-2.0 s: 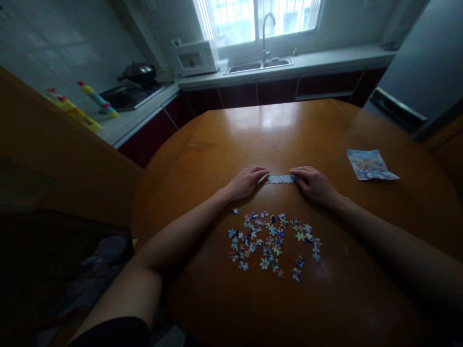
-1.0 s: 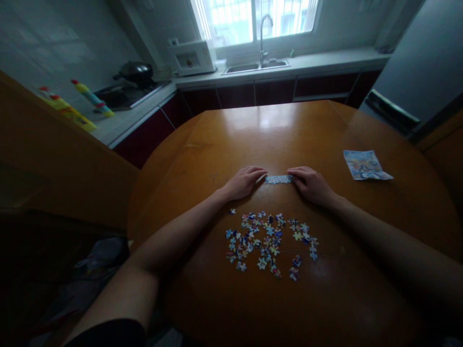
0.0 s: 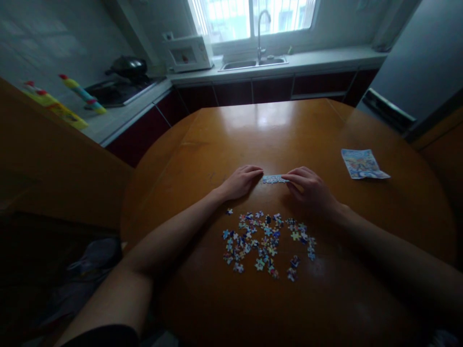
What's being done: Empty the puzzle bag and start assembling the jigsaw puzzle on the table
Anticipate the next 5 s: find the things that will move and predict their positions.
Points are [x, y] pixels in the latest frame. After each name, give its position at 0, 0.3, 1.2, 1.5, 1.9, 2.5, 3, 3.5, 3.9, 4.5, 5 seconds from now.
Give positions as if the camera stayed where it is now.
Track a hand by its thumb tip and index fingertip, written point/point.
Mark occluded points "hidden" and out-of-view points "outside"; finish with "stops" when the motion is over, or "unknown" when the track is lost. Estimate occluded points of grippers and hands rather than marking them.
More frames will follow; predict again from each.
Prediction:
light blue puzzle piece: [302, 227] [302, 227] [302, 227] [302, 227] [302, 227] [302, 227] [302, 227] [302, 227] [302, 227] [302, 227] [297, 213]
right hand: [288, 182]/[280, 179] [291, 182]/[283, 180] [293, 184]/[285, 182] [293, 184]/[285, 183] [292, 185]/[284, 183] [294, 185]/[283, 183] [294, 185]/[284, 183] [294, 184]/[284, 183] [295, 183]/[285, 183] [300, 213]/[299, 220] [309, 228]/[307, 229]

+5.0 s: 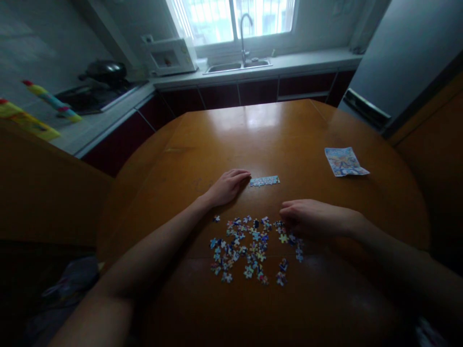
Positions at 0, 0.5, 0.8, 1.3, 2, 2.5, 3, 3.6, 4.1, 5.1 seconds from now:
light blue puzzle piece: [284, 216] [278, 202] [267, 195] [265, 196] [263, 195] [255, 184] [253, 188] stops
left hand: [242, 182]/[252, 175] [249, 184]/[256, 177] [268, 205]/[267, 193] [266, 202]/[268, 195] [264, 202]/[265, 193] [247, 187]/[253, 185] [247, 188]/[256, 186] [247, 188]/[256, 187] [247, 190]/[257, 189] [244, 191]/[258, 184]
right hand: [297, 230]/[295, 231] [281, 209]/[279, 199] [268, 200]/[269, 197] [265, 200]/[266, 205] [267, 201]/[265, 205] [261, 187]/[259, 192] [256, 189]/[255, 194] [262, 182]/[256, 184] [268, 180]/[260, 184] [268, 181]/[260, 185]

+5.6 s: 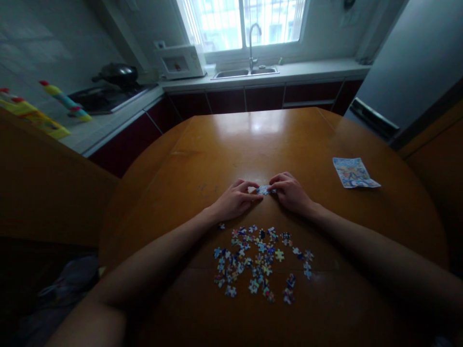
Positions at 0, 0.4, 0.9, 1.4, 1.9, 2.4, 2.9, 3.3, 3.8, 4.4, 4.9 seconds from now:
left hand: [254, 200]/[265, 199] [252, 197]/[264, 192] [254, 196]/[262, 191] [254, 195]/[261, 191] [245, 187]/[248, 187] [245, 187]/[248, 187] [244, 187]/[249, 188] [245, 187]/[249, 188] [247, 190]/[253, 192] [223, 257]/[228, 266] [225, 265]/[227, 271]
right hand: [275, 188]/[267, 193] [274, 189]/[267, 193] [273, 187]/[268, 185] [270, 197]/[261, 199] [288, 179]/[282, 179] stops

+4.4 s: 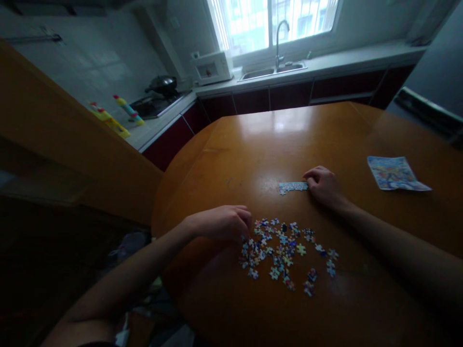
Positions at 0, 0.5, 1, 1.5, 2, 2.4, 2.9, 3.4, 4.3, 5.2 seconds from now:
blue and white puzzle piece: hidden hidden hidden hidden [274, 184] [284, 186] [285, 188] [286, 185] [285, 191] [288, 190]
left hand: [247, 240]/[251, 248] [248, 248]/[250, 254] [247, 245]/[249, 247] [249, 246]/[250, 252] [272, 186]/[269, 186] [284, 185]/[281, 184] [285, 189]/[284, 187] [287, 189]/[285, 185] [276, 188]/[284, 194] [278, 185]/[287, 188]
right hand: [309, 177]/[303, 179] [309, 177]/[304, 179] [309, 177]/[303, 178] [309, 177]/[303, 178] [303, 177]/[298, 177] [293, 186]/[289, 185] [289, 191]/[286, 195] [290, 188]/[288, 191] [290, 192]/[286, 197] [295, 187]/[291, 188]

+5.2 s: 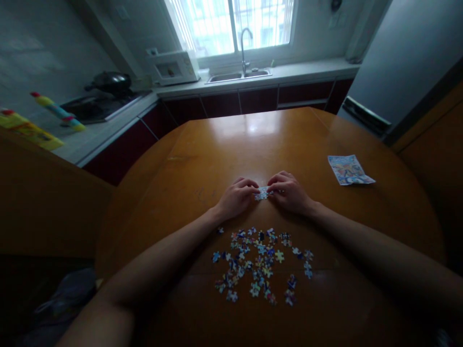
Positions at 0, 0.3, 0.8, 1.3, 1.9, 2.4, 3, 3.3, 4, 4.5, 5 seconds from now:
left hand: [253, 192]/[263, 194] [256, 196]/[265, 200] [256, 196]/[265, 199] [257, 196]/[265, 199] [257, 198]/[269, 198] [256, 197]/[266, 198] [257, 197]/[266, 198] [257, 197]/[266, 198] [256, 197]/[266, 198] [263, 201]/[266, 194] [262, 204]/[263, 200]
right hand: [270, 192]/[267, 194] [269, 195]/[266, 201] [269, 195]/[264, 200] [270, 194]/[266, 200] [278, 185]/[273, 191] [270, 199]/[264, 204] [264, 252]/[265, 246] [265, 248]/[264, 249] [263, 246]/[259, 249] [266, 197]/[266, 191] [265, 201]/[265, 196]

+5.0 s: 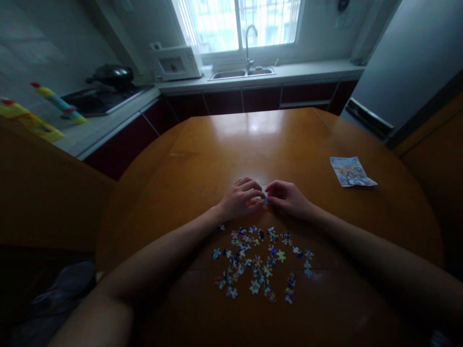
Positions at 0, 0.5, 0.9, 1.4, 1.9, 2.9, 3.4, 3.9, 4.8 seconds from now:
left hand: [263, 202]/[264, 199] [262, 198]/[262, 194] [262, 198]/[263, 193] [262, 198]/[262, 193] [261, 197]/[261, 190] [262, 199]/[271, 197] [262, 200]/[270, 198] [264, 203]/[272, 197] [263, 204]/[273, 195]
right hand: [266, 200]/[266, 195] [267, 199]/[265, 199] [267, 199]/[265, 201] [267, 199]/[265, 201] [267, 194]/[265, 197] [273, 195]/[271, 201] [274, 196]/[270, 200] [278, 193]/[271, 194] [281, 188]/[272, 189]

